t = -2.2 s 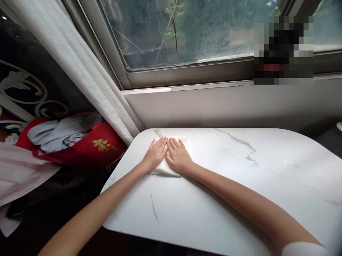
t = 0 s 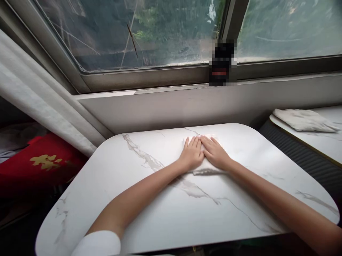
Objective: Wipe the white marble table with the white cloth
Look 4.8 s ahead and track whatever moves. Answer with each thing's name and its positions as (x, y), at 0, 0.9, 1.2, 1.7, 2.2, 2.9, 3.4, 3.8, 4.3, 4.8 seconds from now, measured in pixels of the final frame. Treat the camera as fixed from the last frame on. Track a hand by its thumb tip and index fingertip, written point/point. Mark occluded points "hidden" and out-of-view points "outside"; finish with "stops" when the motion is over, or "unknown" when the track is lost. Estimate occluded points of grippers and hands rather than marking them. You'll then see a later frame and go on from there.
white wiping cloth: (204, 156) (237, 175) (269, 209) (240, 138) (279, 171) (256, 161) (214, 136) (229, 193) (197, 174) (185, 136)
left hand: (203, 151)/(202, 140) (239, 169)/(231, 153) (277, 208)/(262, 179) (242, 135)/(238, 126) (282, 171)/(271, 150) (256, 150)/(251, 140) (215, 129)/(213, 123) (233, 185)/(231, 166) (194, 160)/(196, 148) (182, 128)/(183, 123)
right hand: (204, 150)/(199, 138) (238, 168)/(230, 152) (269, 200)/(258, 177) (241, 133)/(235, 125) (278, 166)/(269, 149) (256, 153)/(250, 140) (216, 131)/(213, 124) (230, 190)/(227, 166) (195, 166)/(194, 149) (183, 131)/(184, 124)

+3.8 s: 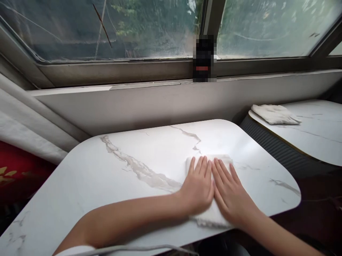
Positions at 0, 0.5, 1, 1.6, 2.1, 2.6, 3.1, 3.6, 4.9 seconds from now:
white wiping cloth: (212, 189) (182, 173) (171, 135) (165, 198) (148, 165) (137, 145) (95, 234) (55, 203) (100, 196)
left hand: (215, 181)/(214, 162) (179, 159)/(181, 147) (168, 126)/(169, 121) (162, 179)/(166, 163) (145, 153)/(147, 143) (133, 137)/(137, 130) (89, 225)/(95, 199) (52, 188)/(66, 171) (98, 175)/(108, 163)
right hand: (213, 186)/(210, 163) (179, 165)/(178, 148) (169, 130)/(169, 122) (163, 187)/(160, 166) (146, 157)/(146, 144) (134, 140)/(136, 129) (78, 246)/(88, 198) (41, 196)/(55, 172) (101, 181)/(106, 162)

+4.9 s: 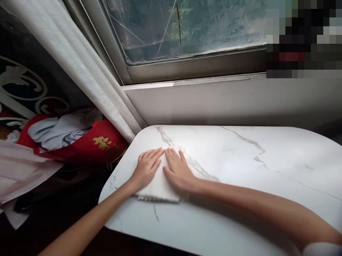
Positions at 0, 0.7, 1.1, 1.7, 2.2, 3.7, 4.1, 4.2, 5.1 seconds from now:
white wiping cloth: (161, 178) (187, 154) (206, 244) (213, 139) (243, 172) outside outside outside (280, 158)
left hand: (160, 160)/(165, 151) (185, 143)/(186, 135) (196, 218)/(201, 192) (210, 130)/(210, 122) (242, 156)/(234, 145) outside outside outside (278, 145)/(274, 135)
right hand: (164, 166)/(165, 150) (187, 145)/(188, 134) (207, 230)/(199, 195) (214, 133)/(212, 124) (241, 161)/(235, 146) outside outside outside (284, 146)/(273, 136)

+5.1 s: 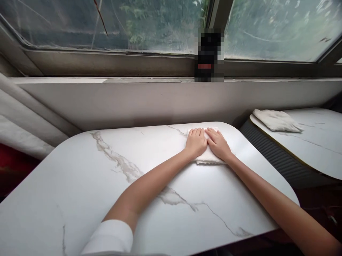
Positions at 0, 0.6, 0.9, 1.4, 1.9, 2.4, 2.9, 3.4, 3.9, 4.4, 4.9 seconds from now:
white wiping cloth: (207, 148) (195, 223) (176, 157) (172, 142) (149, 236) (151, 153) (127, 153) outside (66, 170) (81, 160) outside
left hand: (205, 137)/(204, 130) (193, 203)/(194, 179) (172, 143)/(172, 135) (168, 131)/(169, 126) (149, 203)/(153, 179) (145, 137)/(150, 133) (124, 137)/(130, 133) (60, 234)/(82, 204) (70, 149)/(83, 144) (78, 147)/(88, 138) (42, 244)/(67, 208)
right hand: (208, 138)/(204, 131) (194, 208)/(186, 181) (175, 146)/(171, 136) (171, 133)/(169, 126) (146, 219)/(145, 186) (149, 142)/(149, 132) (126, 142)/(129, 132) outside/(58, 221) (63, 158)/(75, 143) (73, 154)/(85, 140) outside/(47, 224)

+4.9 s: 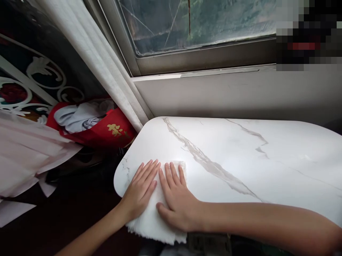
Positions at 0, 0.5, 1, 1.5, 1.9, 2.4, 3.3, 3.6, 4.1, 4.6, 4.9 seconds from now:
white wiping cloth: (159, 201) (187, 128) (208, 171) (229, 160) (246, 133) (331, 225) (311, 136) outside (290, 160) (275, 132) (285, 189)
left hand: (154, 178)/(162, 163) (186, 119)/(187, 114) (206, 156)/(208, 143) (222, 144)/(222, 136) (247, 123)/(242, 115) outside/(325, 181) (318, 129)/(308, 118) outside (296, 152)/(290, 136) (281, 127)/(276, 118) (289, 181)/(285, 159)
right hand: (154, 201)/(157, 168) (190, 119)/(189, 113) (210, 158)/(207, 143) (228, 148)/(222, 135) (247, 119)/(241, 115) (338, 202)/(318, 175) (318, 123)/(307, 117) outside (291, 144)/(283, 134) (281, 123)/(275, 118) (287, 173)/(280, 154)

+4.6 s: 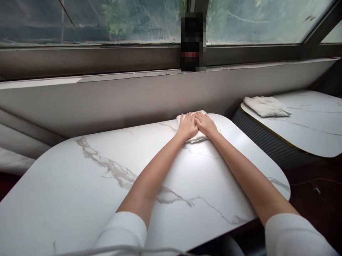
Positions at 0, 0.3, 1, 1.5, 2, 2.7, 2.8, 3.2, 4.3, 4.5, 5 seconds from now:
white wiping cloth: (196, 128) (200, 181) (161, 138) (156, 169) (114, 224) (108, 155) (100, 172) outside outside outside (110, 145)
left hand: (197, 123)/(194, 116) (201, 173)/(198, 153) (158, 127)/(159, 121) (152, 154)/(153, 142) (114, 202)/(118, 178) (105, 145)/(110, 134) (96, 164)/(102, 149) outside/(11, 226) (29, 241)/(47, 205) outside/(30, 243) (106, 143)/(109, 132)
right hand: (197, 120)/(194, 115) (198, 166)/(194, 150) (161, 132)/(160, 123) (154, 160)/(153, 144) (114, 211)/(110, 185) (107, 146)/(110, 132) (98, 165)/(102, 147) outside outside/(40, 209) outside/(17, 255) (108, 139)/(110, 129)

